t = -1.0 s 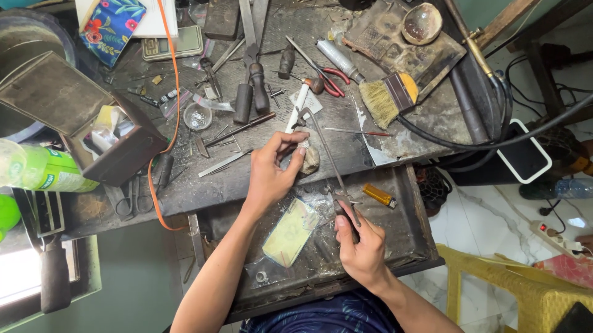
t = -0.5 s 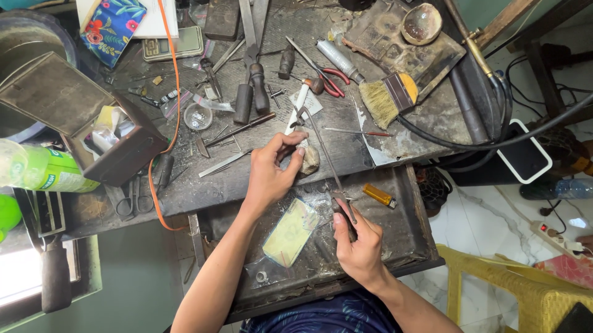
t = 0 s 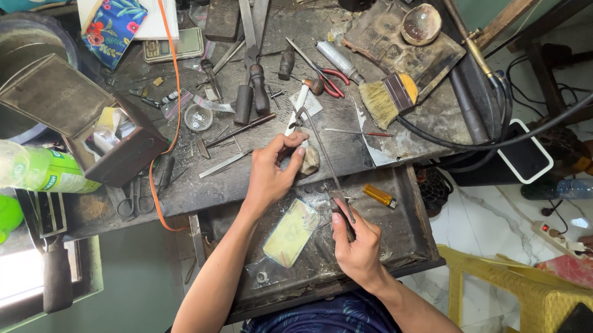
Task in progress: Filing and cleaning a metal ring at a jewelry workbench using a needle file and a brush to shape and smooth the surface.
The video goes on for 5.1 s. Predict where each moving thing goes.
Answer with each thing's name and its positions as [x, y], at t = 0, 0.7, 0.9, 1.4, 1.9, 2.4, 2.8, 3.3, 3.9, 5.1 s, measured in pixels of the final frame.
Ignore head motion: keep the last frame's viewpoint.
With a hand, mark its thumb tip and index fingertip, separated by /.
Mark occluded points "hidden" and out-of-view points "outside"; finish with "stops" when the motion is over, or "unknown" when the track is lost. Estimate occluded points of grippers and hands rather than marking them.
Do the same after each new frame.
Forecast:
jeweler's saw with dark handle: [328, 163] [326, 162] [326, 162] [326, 163] [326, 163] [326, 163] [318, 171] [307, 177] [304, 171] [330, 152]
left hand: [302, 150]/[302, 149] [300, 149]/[300, 149] [300, 149]/[299, 150] [300, 149]/[299, 151] [301, 150]/[297, 153] [301, 151]/[295, 154] [301, 151]/[294, 155] [300, 152]/[306, 137] [301, 151]/[305, 138] [302, 149]/[300, 151]
right hand: [335, 219]/[336, 199] [334, 219]/[335, 199] [334, 220]/[335, 199] [336, 219]/[336, 199] [336, 219]/[336, 199] [335, 215]/[337, 196] [334, 214]/[335, 193] [334, 214]/[333, 193] [330, 207]/[329, 188] [339, 204]/[333, 187]

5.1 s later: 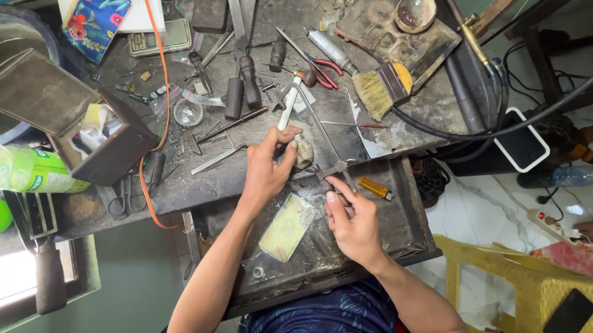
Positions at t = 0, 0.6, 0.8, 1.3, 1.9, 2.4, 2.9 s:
right hand: [333, 198]/[328, 181] [328, 195]/[323, 177] [332, 208]/[331, 186] [332, 211]/[332, 189] [331, 208]/[331, 186] [343, 215]/[342, 192] [339, 214]/[337, 193]

